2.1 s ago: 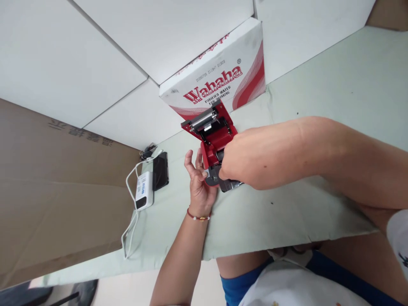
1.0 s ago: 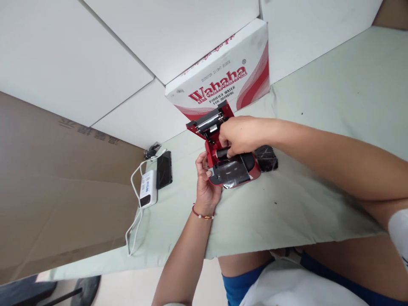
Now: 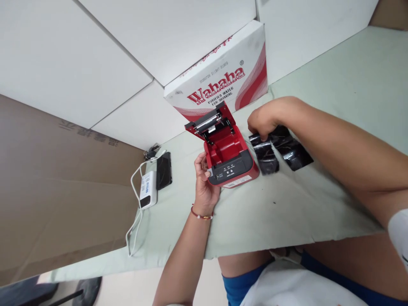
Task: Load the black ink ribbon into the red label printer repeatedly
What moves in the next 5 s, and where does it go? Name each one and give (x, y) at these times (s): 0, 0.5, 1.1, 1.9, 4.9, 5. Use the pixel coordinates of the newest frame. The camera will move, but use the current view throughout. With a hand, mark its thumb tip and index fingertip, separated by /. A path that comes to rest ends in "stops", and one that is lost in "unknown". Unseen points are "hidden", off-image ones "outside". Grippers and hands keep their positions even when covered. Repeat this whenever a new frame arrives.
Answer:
black ink ribbon roll: (264, 152) (227, 166) (226, 164) (218, 165) (225, 159) (225, 156)
left hand: (210, 169)/(203, 154) (208, 170)/(204, 155) (228, 186)/(231, 175) (218, 186)/(205, 169) (208, 167)/(204, 153) (208, 167)/(204, 153)
right hand: (261, 137)/(261, 133) (230, 151)/(229, 149) (223, 147)/(222, 151) (242, 151)/(246, 153) (231, 148)/(225, 146) (230, 148)/(225, 146)

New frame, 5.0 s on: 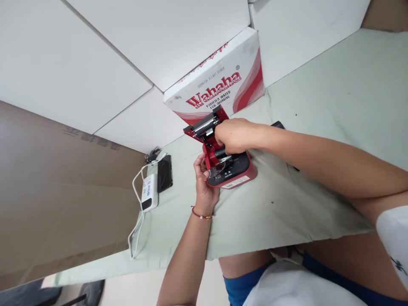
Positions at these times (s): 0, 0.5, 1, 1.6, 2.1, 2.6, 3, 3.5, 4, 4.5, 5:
red label printer with black lid: (226, 160) (225, 155) (226, 157) (215, 157) (226, 159) (226, 156) (225, 160) (225, 159) (215, 156) (226, 161) (227, 162)
black ink ribbon roll: (278, 127) (278, 127) (287, 145) (237, 168) (226, 166) (224, 167) (224, 167) (224, 167) (227, 166) stops
black ink ribbon roll: (223, 158) (251, 143) (261, 159) stops
left hand: (208, 169)/(204, 155) (207, 170)/(203, 156) (207, 170)/(203, 155) (208, 169)/(203, 155) (208, 169)/(204, 155) (207, 170)/(203, 155) (191, 175)/(188, 157) (205, 171)/(206, 162) (208, 170)/(192, 152) (208, 168)/(200, 153) (209, 169)/(203, 154)
right hand: (229, 150)/(224, 148) (250, 116)/(248, 116) (259, 125)/(268, 121) (231, 146)/(228, 145) (221, 151)/(217, 149) (208, 122)/(199, 111) (233, 145)/(240, 150) (237, 147)/(241, 153) (238, 170)/(243, 176) (224, 149)/(224, 149) (231, 153)/(226, 149)

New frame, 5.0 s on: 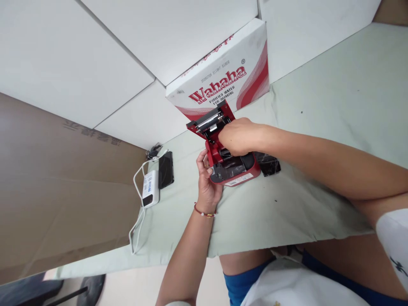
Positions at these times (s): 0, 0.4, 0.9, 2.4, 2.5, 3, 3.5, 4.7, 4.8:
red label printer with black lid: (229, 160) (216, 153) (229, 153) (228, 157) (229, 155) (230, 156) (227, 156) (221, 153) (220, 153)
black ink ribbon roll: (230, 161) (235, 155) (296, 151) stops
black ink ribbon roll: (269, 165) (269, 165) (263, 152) (229, 161) (231, 161) (230, 165) (226, 158) hidden hidden
left hand: (212, 166)/(205, 151) (211, 166)/(205, 152) (211, 166)/(205, 152) (225, 183)/(222, 167) (230, 184)/(227, 173) (231, 185)/(229, 174) (202, 174)/(197, 158) (213, 167)/(195, 149) (214, 167)/(197, 150)
right hand: (234, 150)/(229, 146) (235, 137)/(232, 133) (263, 130)/(257, 122) (227, 148)/(231, 150) (217, 137)/(219, 143) (223, 129)/(227, 129) (243, 144)/(248, 147) (247, 164)/(249, 169) (248, 165)/(249, 170)

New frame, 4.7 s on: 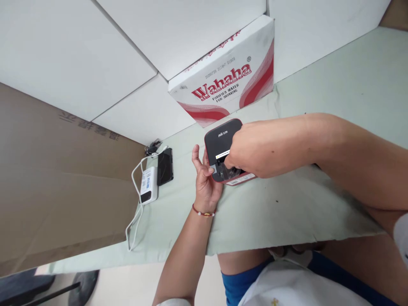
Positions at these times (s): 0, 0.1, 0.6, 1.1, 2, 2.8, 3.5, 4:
red label printer with black lid: (224, 151) (223, 152) (230, 157) (230, 156) (231, 152) (222, 153) (231, 156) (231, 154)
black ink ribbon roll: (303, 152) (303, 152) (303, 152) (303, 152) (303, 152) (251, 164) (230, 162) (233, 161)
black ink ribbon roll: hidden hidden (228, 160) (228, 156) (266, 156) stops
left hand: (215, 166)/(197, 147) (216, 166)/(198, 147) (215, 165)/(209, 150) (210, 165)/(210, 150) (211, 162)/(208, 155) (211, 163)/(208, 155) (204, 169)/(203, 155) (222, 187)/(231, 170)
right hand: (250, 164)/(252, 169) (251, 164)/(252, 170) (232, 144)/(229, 145) (237, 147)/(231, 146) (262, 115)/(277, 122) (243, 136)/(233, 132) (229, 146)/(227, 144) (210, 114)/(200, 102)

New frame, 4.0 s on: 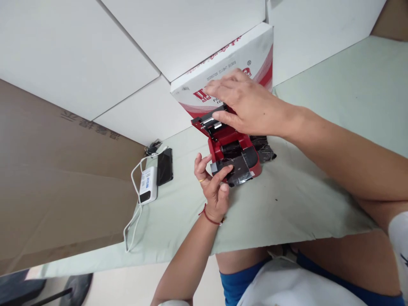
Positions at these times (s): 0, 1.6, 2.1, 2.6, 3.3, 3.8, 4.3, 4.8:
red label printer with black lid: (231, 152) (224, 150) (231, 154) (231, 154) (231, 155) (231, 150) (231, 151) (232, 154)
black ink ribbon roll: (234, 160) (234, 160) (228, 149) (231, 155) (229, 155) (283, 140) (293, 160) (293, 160)
black ink ribbon roll: (263, 150) (263, 150) (263, 150) (263, 150) (263, 150) (263, 150) (246, 156) (231, 161)
left hand: (223, 185)/(231, 169) (216, 163)/(196, 146) (214, 163)/(207, 147) stops

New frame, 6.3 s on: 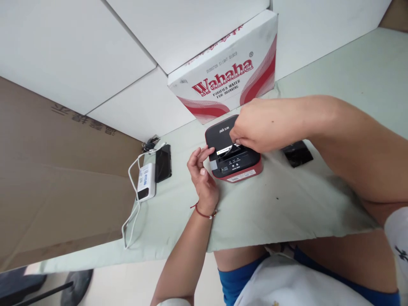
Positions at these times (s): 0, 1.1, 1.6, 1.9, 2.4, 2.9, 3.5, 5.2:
black ink ribbon roll: (229, 153) (229, 162) (227, 150) (228, 151) (229, 151) (228, 151) (228, 152) (276, 136)
left hand: (204, 168)/(201, 152) (214, 161)/(203, 144) (214, 161)/(207, 145) stops
right hand: (245, 140)/(250, 144) (234, 149)/(233, 157) (236, 143)/(234, 139) unknown

